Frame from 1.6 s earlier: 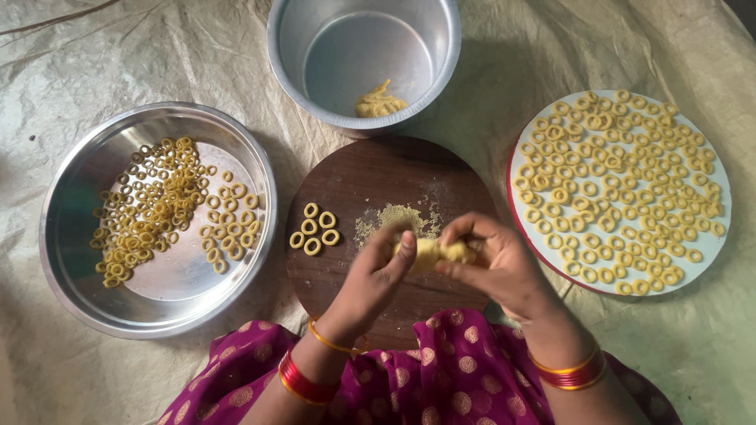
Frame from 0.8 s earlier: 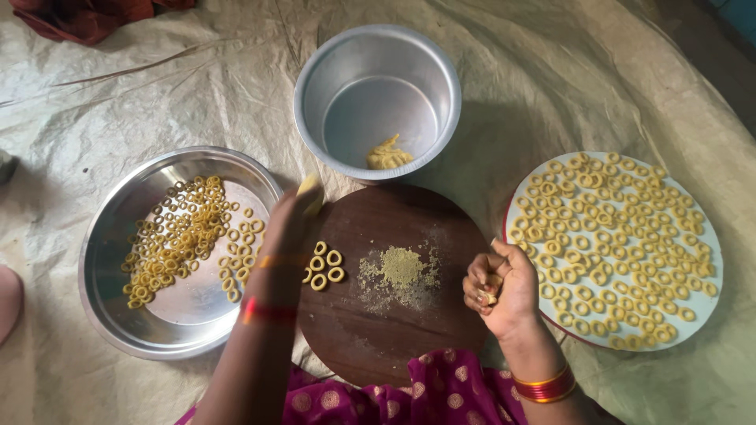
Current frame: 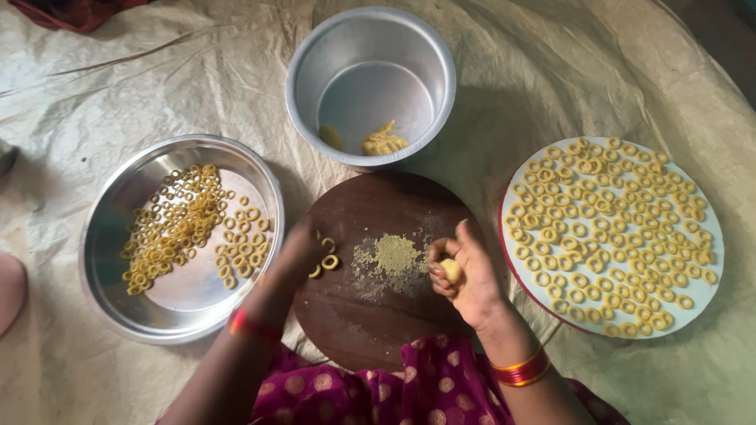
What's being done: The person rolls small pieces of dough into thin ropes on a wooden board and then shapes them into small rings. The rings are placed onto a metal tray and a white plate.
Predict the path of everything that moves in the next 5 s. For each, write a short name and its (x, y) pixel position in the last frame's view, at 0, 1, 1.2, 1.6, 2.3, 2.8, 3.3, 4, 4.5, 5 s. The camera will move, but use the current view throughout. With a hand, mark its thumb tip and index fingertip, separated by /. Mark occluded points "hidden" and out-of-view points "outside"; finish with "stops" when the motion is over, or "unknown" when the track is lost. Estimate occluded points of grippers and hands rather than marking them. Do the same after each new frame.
small yellow dough piece: (450, 270) (435, 274) (421, 275) (427, 275) (399, 269) (377, 272) (372, 288) (391, 246) (393, 265) (374, 285)
round dark wooden board: (393, 272) (389, 258) stops
left hand: (345, 233)/(337, 237) (332, 293)/(309, 315) (328, 287)/(307, 307) (473, 413)/(458, 375) (350, 304)/(336, 284) (348, 310)/(344, 296) (348, 308)/(348, 296) (323, 279)/(314, 261) (328, 279)/(322, 263) (329, 281)/(321, 263)
right hand: (460, 222)/(431, 252) (432, 236)/(435, 278) (430, 245)/(419, 269) (424, 251)/(415, 253) (372, 266)/(390, 230) (349, 284)/(370, 244) (344, 317)/(355, 269) (359, 234)/(379, 198) (373, 271)/(367, 235) (353, 319)/(361, 274)

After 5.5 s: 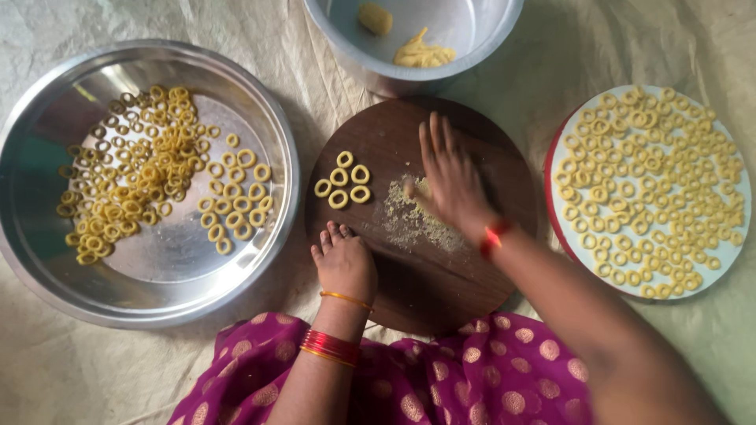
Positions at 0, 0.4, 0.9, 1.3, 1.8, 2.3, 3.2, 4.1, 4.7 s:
small yellow dough piece: (446, 192) (431, 205) (441, 244) (441, 231) (440, 218) (444, 253) (430, 231) (426, 227) (433, 212)
right hand: (409, 186)/(430, 127) (416, 189)/(426, 139) (447, 257)/(443, 211) (460, 219)/(433, 185) (393, 209)/(401, 161) (406, 287)/(401, 240) (373, 226)/(373, 181) (393, 241)/(407, 176) (409, 205)/(408, 151)

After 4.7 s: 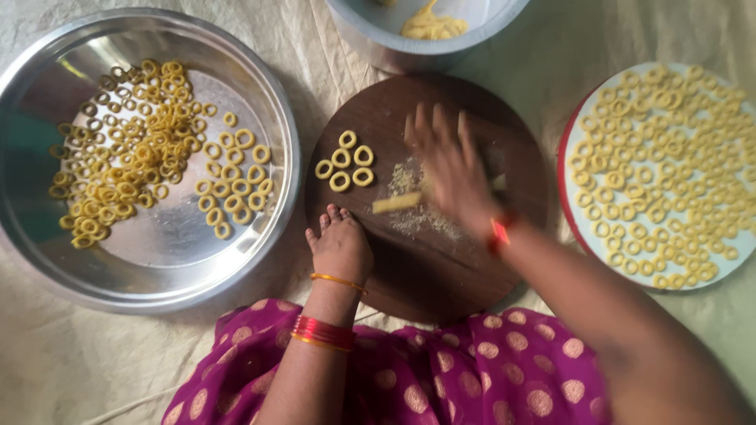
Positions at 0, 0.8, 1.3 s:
small yellow dough piece: (439, 194) (458, 242) (446, 203)
right hand: (414, 185)/(416, 128) (462, 266)/(467, 210) (445, 190)/(448, 133)

